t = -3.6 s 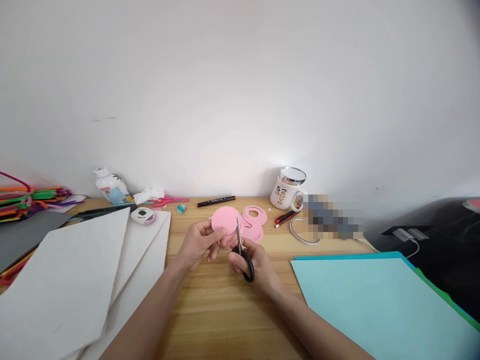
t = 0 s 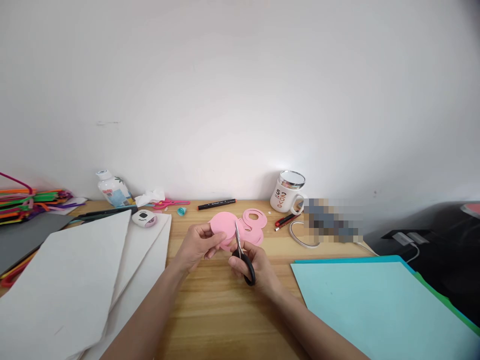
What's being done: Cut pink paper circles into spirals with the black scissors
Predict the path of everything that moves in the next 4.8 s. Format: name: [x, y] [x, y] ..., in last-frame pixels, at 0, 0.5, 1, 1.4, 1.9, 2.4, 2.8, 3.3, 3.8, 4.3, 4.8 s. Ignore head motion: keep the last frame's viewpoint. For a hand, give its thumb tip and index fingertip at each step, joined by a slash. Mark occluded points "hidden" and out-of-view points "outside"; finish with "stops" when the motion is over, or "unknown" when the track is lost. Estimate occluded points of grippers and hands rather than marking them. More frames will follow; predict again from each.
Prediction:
left hand: [229, 234]/[219, 244] [232, 237]/[227, 249] [232, 238]/[229, 248] [230, 236]/[224, 246] [229, 233]/[222, 245] [230, 238]/[224, 246] [229, 236]/[223, 244] [228, 231]/[219, 241] [232, 238]/[227, 248] [232, 237]/[227, 246] [230, 236]/[223, 245]

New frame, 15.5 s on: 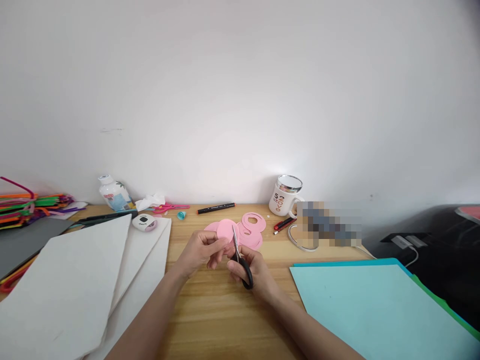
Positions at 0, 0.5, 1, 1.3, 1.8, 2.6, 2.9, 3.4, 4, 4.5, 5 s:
left hand: [230, 239]/[222, 256] [231, 240]/[226, 257] [228, 237]/[221, 255] [227, 233]/[220, 253] [228, 238]/[220, 255] [226, 234]/[218, 251] [223, 230]/[217, 245] [230, 235]/[223, 255] [228, 237]/[220, 255] [227, 237]/[219, 253] [227, 233]/[220, 252]

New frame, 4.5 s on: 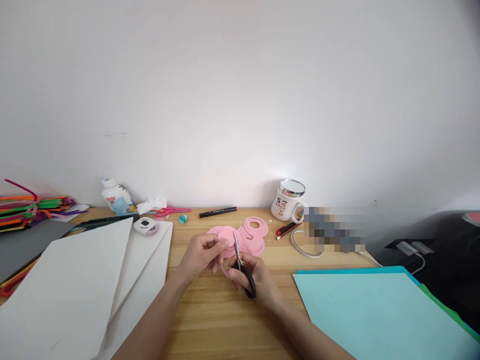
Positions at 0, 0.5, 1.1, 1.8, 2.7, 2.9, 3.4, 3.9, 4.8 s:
black-handled scissors: [241, 266] [242, 265] [240, 268] [242, 268] [240, 269] [242, 265] [240, 264] [241, 265] [264, 253]
pink paper spiral circle: [227, 242] [228, 242] [228, 243] [229, 243] [230, 245] [231, 241] [230, 243] [232, 244] [242, 255]
left hand: [230, 243]/[222, 259] [230, 239]/[223, 259] [233, 246]/[223, 264] [229, 240]/[222, 259] [233, 246]/[223, 261] [233, 244]/[225, 259] [231, 243]/[223, 255] [231, 246]/[222, 263] [204, 240]/[201, 243]
right hand: [228, 274]/[231, 271] [228, 273]/[233, 272] [227, 278]/[225, 269] [229, 278]/[232, 272] [228, 285]/[230, 270] [229, 277]/[231, 267] [230, 272]/[233, 273] [230, 273]/[233, 272] [254, 244]/[260, 235]

